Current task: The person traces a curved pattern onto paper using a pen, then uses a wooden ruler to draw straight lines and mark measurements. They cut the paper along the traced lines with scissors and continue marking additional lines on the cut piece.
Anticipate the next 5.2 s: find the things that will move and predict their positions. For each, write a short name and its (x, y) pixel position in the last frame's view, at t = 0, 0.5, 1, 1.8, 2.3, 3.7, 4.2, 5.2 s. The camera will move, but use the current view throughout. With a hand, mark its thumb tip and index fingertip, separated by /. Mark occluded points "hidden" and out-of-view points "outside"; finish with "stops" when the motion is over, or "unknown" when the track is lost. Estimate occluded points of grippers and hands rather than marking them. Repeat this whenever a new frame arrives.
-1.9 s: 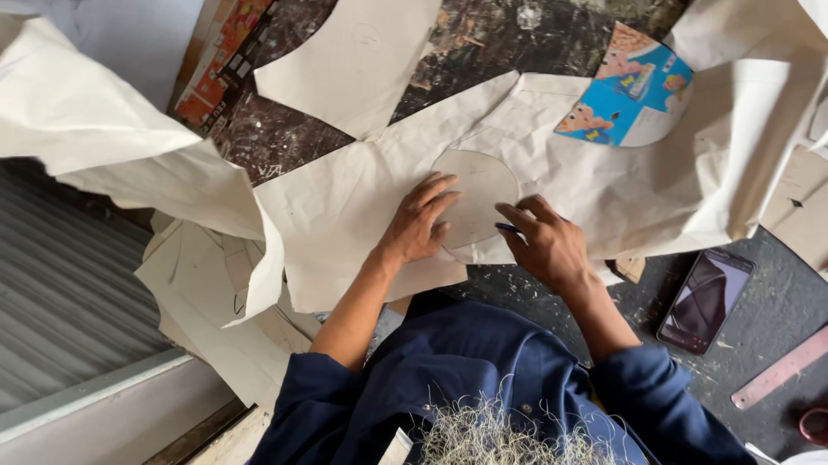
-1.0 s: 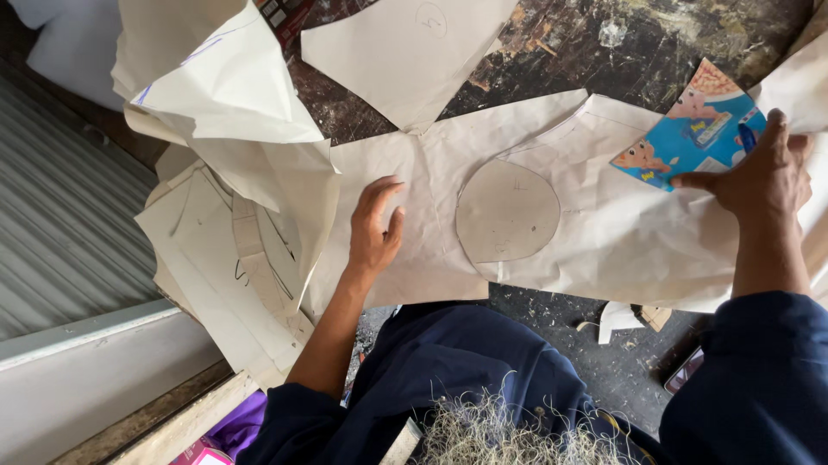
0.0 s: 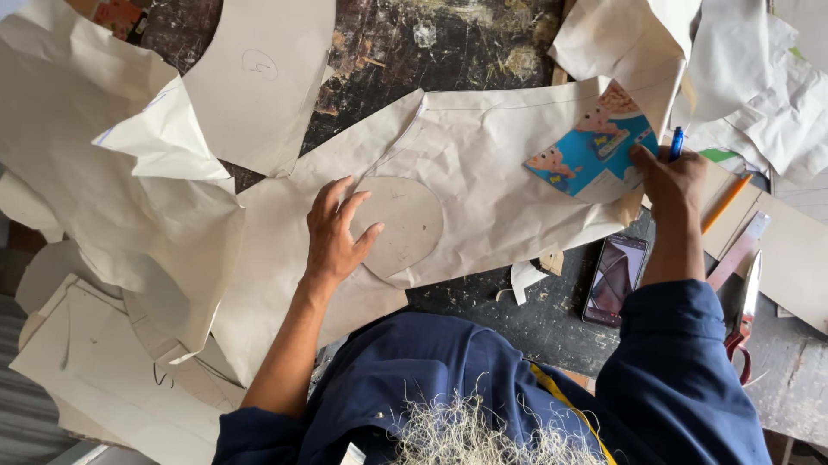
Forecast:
blue pen: (677, 143) hidden hidden (560, 279) (530, 238) (558, 269) (501, 221) (532, 191)
round plain cardboard template: (396, 225) (407, 222) (358, 172) (507, 234) (505, 268) stops
folded cardboard template with blue print: (596, 147) (687, 177) (784, 208) (572, 264) (441, 197) (493, 186) (513, 156) (469, 161)
large paper sleeve pattern: (511, 178) (588, 165) (667, 151) (663, 160) stops
left hand: (379, 226)/(365, 193) (422, 251)/(389, 183) (317, 175)/(315, 176) (552, 287)/(525, 212) (425, 179)/(417, 166) (464, 184)/(458, 172) (456, 198)/(441, 158) (451, 176)/(433, 147)

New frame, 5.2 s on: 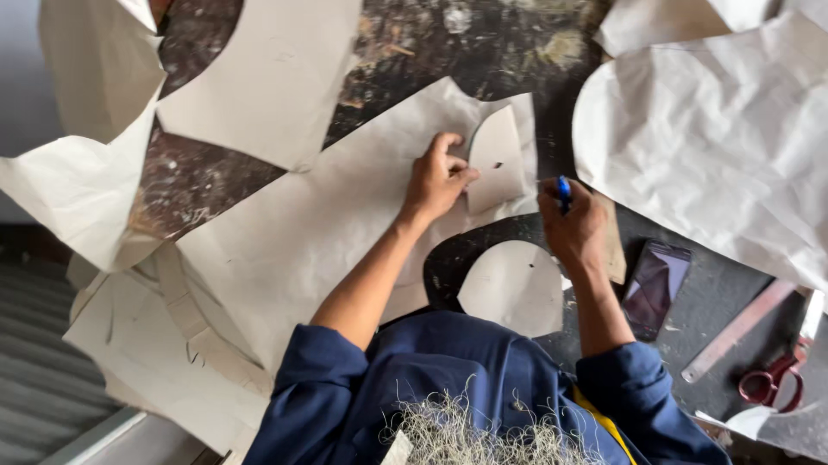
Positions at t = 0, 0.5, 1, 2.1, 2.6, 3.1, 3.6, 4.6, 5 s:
blue pen: (564, 192) (536, 206) (541, 217) (552, 223) (546, 228) (546, 229) (573, 243) (490, 261) (543, 259)
folded cardboard template with blue print: (495, 160) (504, 175) (500, 177) (507, 180) (503, 182) (503, 184) (501, 184) (509, 180) (521, 177)
left hand: (476, 171)/(459, 138) (489, 179)/(483, 139) (481, 210)/(504, 163) (484, 229)/(512, 167) (476, 231)/(505, 169) (474, 233)/(504, 171) (475, 233)/(503, 170) (481, 226)/(512, 161) (482, 199)/(506, 171)
right hand: (545, 195)/(548, 185) (524, 205)/(525, 185) (529, 213)/(534, 194) (539, 219)/(540, 203) (532, 224)/(533, 208) (532, 225)/(534, 209) (554, 228)/(548, 221) (477, 247)/(477, 234) (522, 243)/(522, 235)

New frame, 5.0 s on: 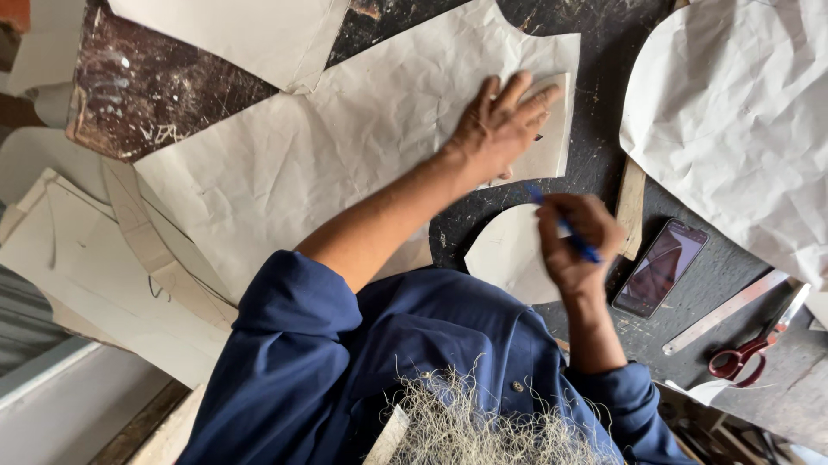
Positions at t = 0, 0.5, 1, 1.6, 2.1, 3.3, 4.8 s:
blue pen: (565, 226) (562, 139) (535, 147) (626, 175) (776, 296) (649, 375) (581, 389)
folded cardboard template with blue print: (545, 129) (543, 110) (540, 104) (554, 96) (669, 120) (736, 154) (736, 154)
crumpled paper bodice pattern: (362, 149) (362, 149) (362, 149) (362, 149) (362, 149) (362, 149) (372, 173)
curved wooden ruler: (631, 207) (631, 207) (631, 207) (616, 193) (817, 193) (587, 329) (607, 258)
left hand: (496, 149)/(527, 120) (555, 194)/(557, 150) (549, 199)/(550, 154) (567, 97)/(552, 26) (659, 109)/(663, 78) (509, 280)/(490, 230) (371, 188)/(343, 135)
right hand: (545, 206)/(546, 197) (533, 151)/(537, 138) (502, 161)/(510, 150) (613, 206)/(630, 199) (733, 299)/(706, 290) (653, 367)/(694, 345) (571, 373)/(568, 378)

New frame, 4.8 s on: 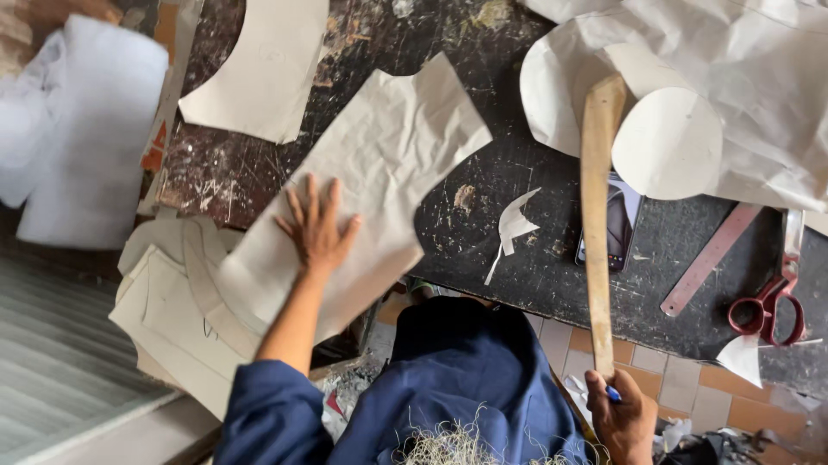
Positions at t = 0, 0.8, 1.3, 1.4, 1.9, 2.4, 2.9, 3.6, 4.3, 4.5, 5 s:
blue pen: (612, 393) (502, 290) (491, 309) (490, 312) (500, 317) (516, 305) (612, 291) (603, 296) (597, 290) (599, 297) (540, 359)
crumpled paper bodice pattern: (356, 200) (398, 218) stops
curved wooden ruler: (596, 245) (475, 225) (467, 224) (466, 225) (468, 228) (471, 237) (473, 251) (468, 251) (465, 248) (463, 249) (476, 250)
left hand: (361, 216)/(334, 179) (441, 153)/(424, 111) (442, 158)/(422, 112) (441, 160)/(421, 111) (437, 163)/(420, 121) stops
right hand: (592, 373)/(596, 384) (497, 294)/(504, 256) (494, 301)/(504, 270) (493, 301)/(502, 270) (506, 305)/(513, 273) (522, 306)/(536, 273) (611, 290)/(615, 262) (602, 298)/(615, 264) (599, 288)/(612, 258) (602, 295)/(614, 266) (538, 365)/(551, 328)

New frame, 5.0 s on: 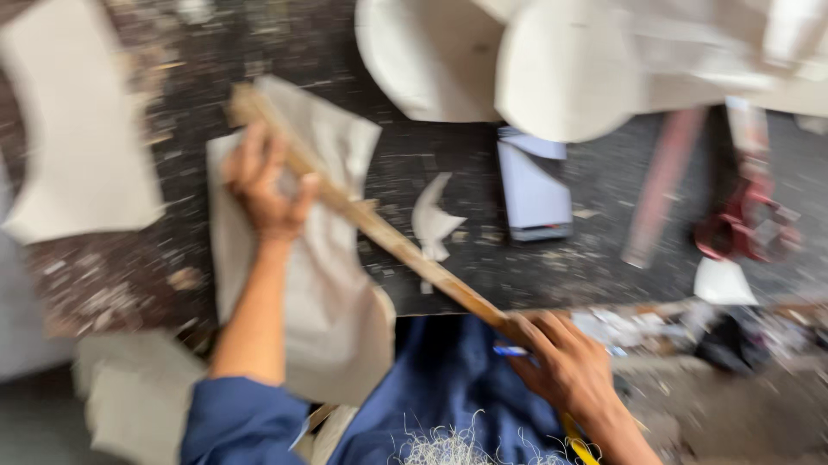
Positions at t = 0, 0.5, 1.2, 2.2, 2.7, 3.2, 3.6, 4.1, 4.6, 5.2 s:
blue pen: (511, 350) (489, 367) (492, 355) (506, 363) (536, 361) (554, 350) (557, 347) (528, 367) (517, 372) (512, 368)
curved wooden ruler: (408, 252) (386, 251) (386, 240) (395, 254) (430, 255) (443, 230) (441, 223) (422, 225) (387, 236) (384, 236)
left hand: (315, 177)/(284, 137) (297, 166)/(270, 125) (303, 160)/(276, 123) (293, 164)/(265, 121) (290, 165)/(248, 118) (338, 172)/(292, 120) (340, 167)/(294, 120) (339, 164)/(293, 116) (317, 166)/(272, 130) (312, 162)/(266, 121)
right hand: (512, 355)/(511, 314) (495, 359)/(494, 323) (494, 352)/(495, 316) (515, 365)/(518, 323) (545, 361)/(549, 325) (565, 351)/(561, 315) (567, 359)/(562, 317) (534, 372)/(533, 331) (514, 373)/(519, 336) (511, 372)/(518, 333)

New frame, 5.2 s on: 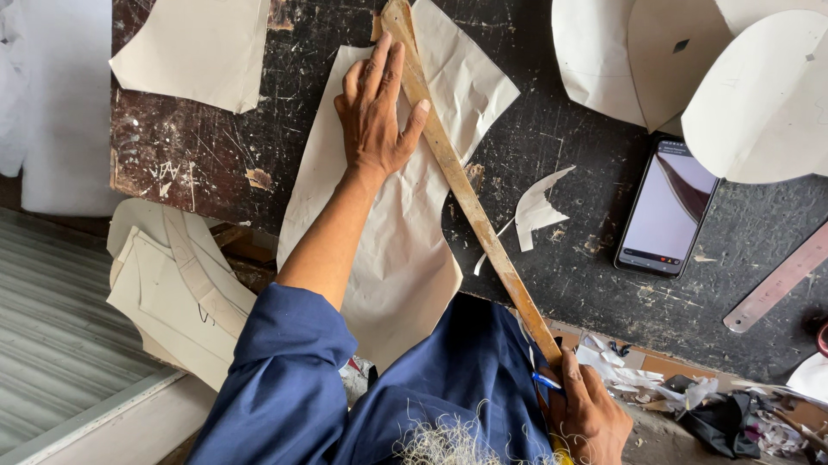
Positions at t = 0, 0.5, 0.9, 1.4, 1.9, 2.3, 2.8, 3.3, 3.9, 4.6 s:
blue pen: (546, 381) (553, 379) (558, 368) outside (444, 257) (450, 281) (455, 195) (435, 237) (455, 252) (457, 250)
crumpled paper bodice pattern: (386, 187) (386, 187) (386, 187) (386, 187) (386, 187) (395, 208) (395, 207) (397, 199) stops
curved wooden ruler: (471, 207) (475, 207) (477, 207) (442, 66) (309, 38) (409, 29) (407, 36) (383, 65) (384, 77) (395, 85)
left hand: (429, 106)/(397, 45) (437, 113)/(397, 46) (429, 112)/(404, 48) (385, 58)/(374, 59) (370, 96)/(383, 104) (420, 78)/(416, 91) (424, 83)/(423, 95) (400, 185)/(381, 147) (424, 202)/(398, 140) (426, 194)/(406, 140)
right hand: (542, 383)/(566, 349) (548, 382)/(570, 347) (560, 378)/(579, 348) outside (439, 269)/(442, 218) (462, 286)/(452, 253) (435, 211)/(467, 175) (428, 245)/(447, 209) (451, 253)/(457, 226) (457, 250)/(459, 226)

